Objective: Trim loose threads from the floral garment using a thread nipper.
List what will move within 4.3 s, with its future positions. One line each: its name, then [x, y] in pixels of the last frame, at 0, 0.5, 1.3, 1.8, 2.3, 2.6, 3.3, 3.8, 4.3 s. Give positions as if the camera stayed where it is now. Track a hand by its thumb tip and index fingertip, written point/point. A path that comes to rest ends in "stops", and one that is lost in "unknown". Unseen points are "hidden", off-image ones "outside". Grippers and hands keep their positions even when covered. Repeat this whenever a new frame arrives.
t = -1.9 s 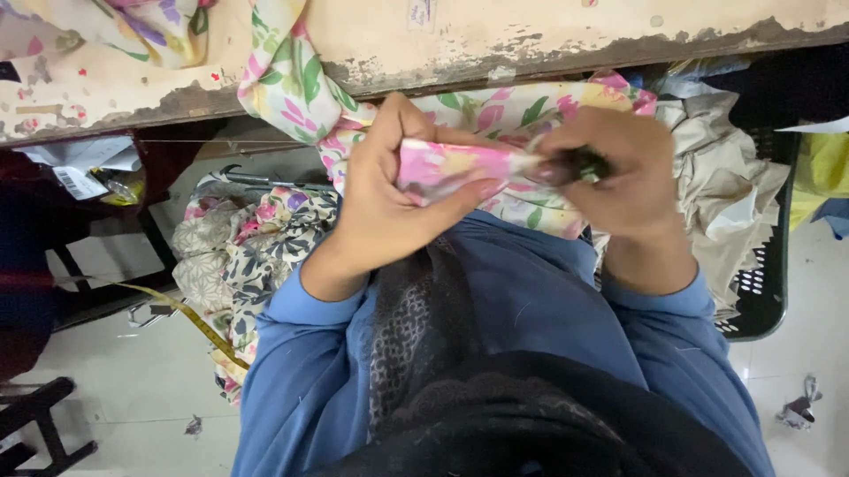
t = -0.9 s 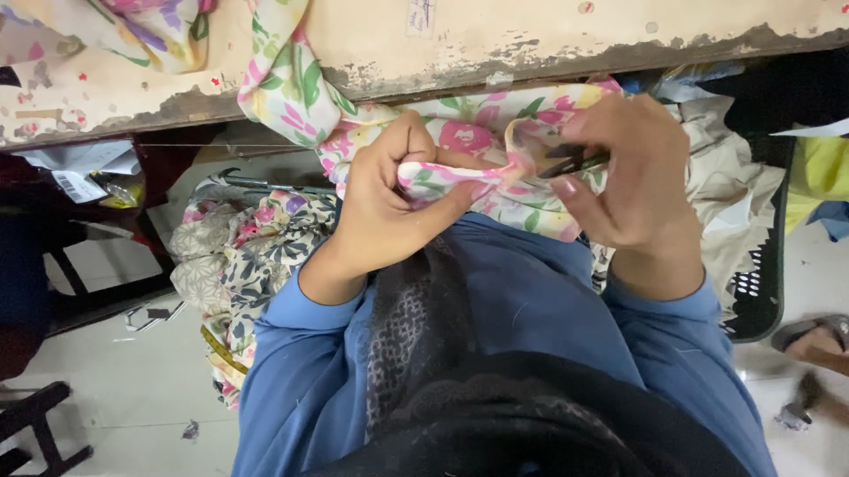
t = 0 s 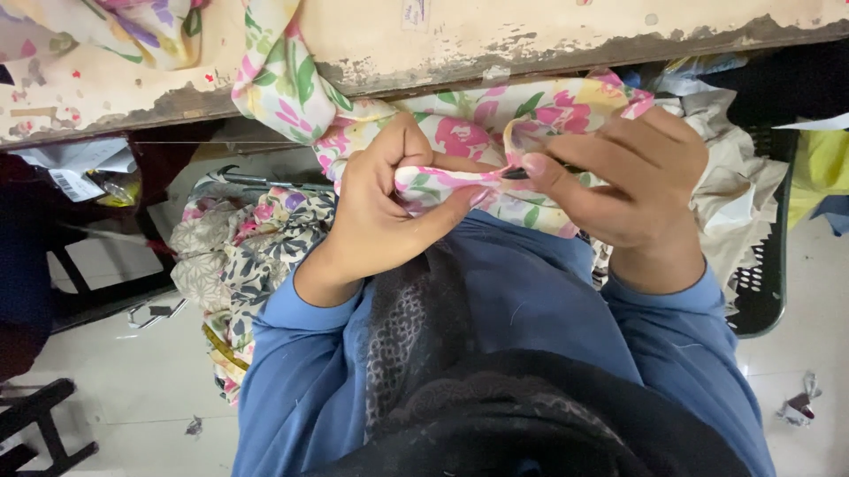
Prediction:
black and green thread nipper: [528, 171] [523, 167] [702, 122] [550, 120] [497, 172] [493, 174] [476, 209] [514, 170] [547, 134]
pink floral garment: [491, 148] [486, 148] [510, 158] [488, 151] [474, 121] [476, 116] [438, 163] [321, 232] [277, 247]
left hand: [468, 184]/[406, 184] [471, 184]/[411, 189] [429, 148]/[447, 132] [464, 163]/[494, 159] [495, 159]/[500, 149] [501, 162]/[502, 150] [420, 237]/[410, 134] [194, 283]/[176, 280] [307, 221]/[304, 210]
right hand: [536, 164]/[525, 167] [543, 158]/[523, 159] [653, 112]/[639, 98] [537, 143]/[524, 117] [499, 182]/[515, 170] [495, 171]/[514, 175] [453, 242]/[429, 176] [506, 146]/[488, 103] [528, 145]/[514, 109]

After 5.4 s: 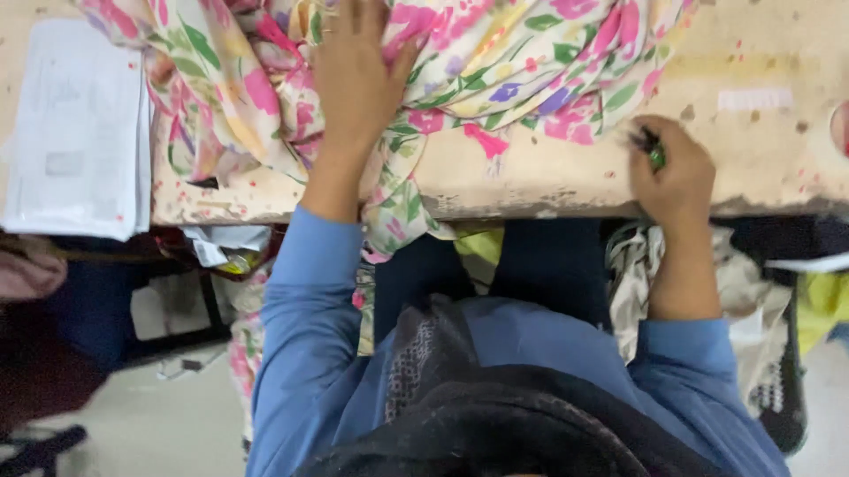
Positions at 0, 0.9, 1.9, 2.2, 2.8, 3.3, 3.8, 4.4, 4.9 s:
black and green thread nipper: [649, 146] [729, 166] [768, 195] [681, 204] [657, 228] [640, 245] [558, 217] [593, 243] [768, 341]
pink floral garment: [491, 66] [493, 139] [516, 137] [498, 151] [549, 240] [422, 244] [364, 226] [419, 229] [520, 262]
left hand: [411, 34]/[390, 18] [468, 241]/[499, 235] unknown
right hand: [638, 150]/[637, 119] [683, 138]/[690, 136] [762, 157]/[772, 149] [644, 191]/[683, 143] [797, 241]/[814, 267] [611, 242]/[607, 223] [537, 218]/[545, 189] [556, 248]/[559, 233] [698, 339]/[706, 320]

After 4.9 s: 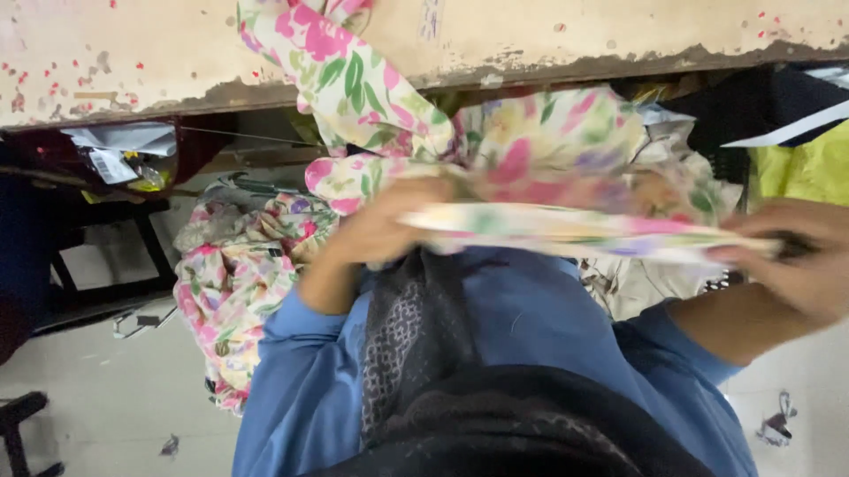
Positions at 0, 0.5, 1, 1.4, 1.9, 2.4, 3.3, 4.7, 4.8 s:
black and green thread nipper: [791, 246] [604, 168] [720, 164] [541, 187] [512, 194] [589, 281] [497, 234] [611, 215] [574, 214]
pink floral garment: [517, 186] [460, 202] [539, 223] [482, 221] [476, 227] [485, 223] [466, 218] [495, 229] [488, 230]
left hand: [434, 233]/[447, 202] [383, 198]/[387, 171] [502, 210]/[512, 206] [450, 185]/[443, 191] [462, 193]/[455, 204] [446, 252]/[437, 262] [447, 259]/[442, 258] [528, 206]/[539, 205] [519, 210]/[532, 205]
right hand: [712, 251]/[722, 231] [569, 175]/[564, 167] [668, 153]/[684, 134] [536, 206]/[534, 167] [516, 202]/[515, 184] [552, 295]/[532, 245] [499, 246]/[494, 219] [563, 199]/[574, 173] [526, 207]/[535, 179]

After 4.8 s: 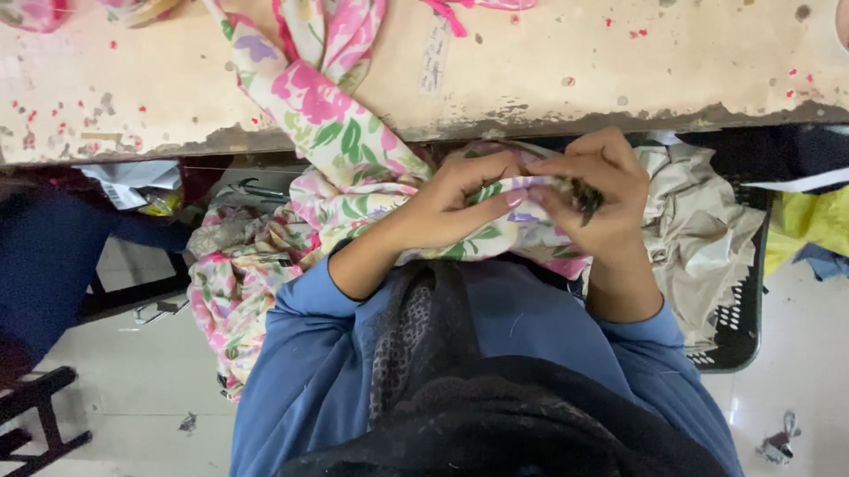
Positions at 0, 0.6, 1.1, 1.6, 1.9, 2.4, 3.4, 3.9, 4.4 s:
black and green thread nipper: [585, 199] [615, 144] [518, 165] [512, 167] [533, 245] [543, 167] [768, 257] [624, 202] [520, 162]
pink floral garment: [491, 212] [462, 203] [473, 200] [477, 202] [474, 203] [477, 206] [493, 219] [464, 201] [446, 193]
left hand: [524, 192]/[539, 188] [464, 154]/[463, 151] [451, 153]/[452, 137] [459, 162]/[463, 142] [457, 180]/[463, 173] [458, 203]/[458, 215] [403, 265]/[420, 226] [366, 246]/[361, 239] [370, 141]/[376, 125]
right hand: [534, 190]/[545, 160] [603, 150]/[593, 101] [530, 178]/[527, 148] [526, 171]/[516, 153] [519, 197]/[516, 198] [524, 198]/[515, 142] [662, 238]/[657, 205] [615, 211]/[615, 178] [500, 182]/[497, 159]

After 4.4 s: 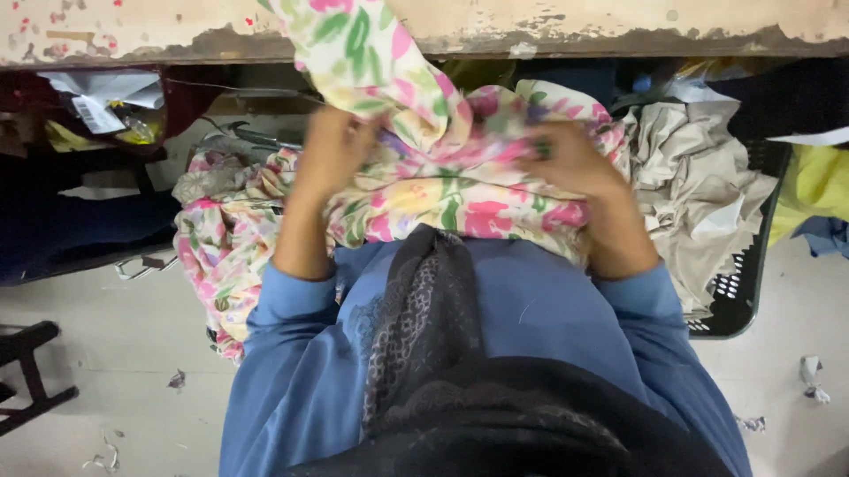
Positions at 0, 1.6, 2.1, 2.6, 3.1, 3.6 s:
black and green thread nipper: [537, 148] hidden hidden [830, 169] [827, 176] [653, 202]
pink floral garment: [458, 179] [602, 171] [462, 149] [485, 130] [471, 152] [473, 168]
left hand: [381, 120]/[387, 103] [594, 132]/[622, 135] [266, 77]/[239, 64] [260, 65]/[265, 79] [242, 121]/[253, 126] [348, 231]/[346, 181]

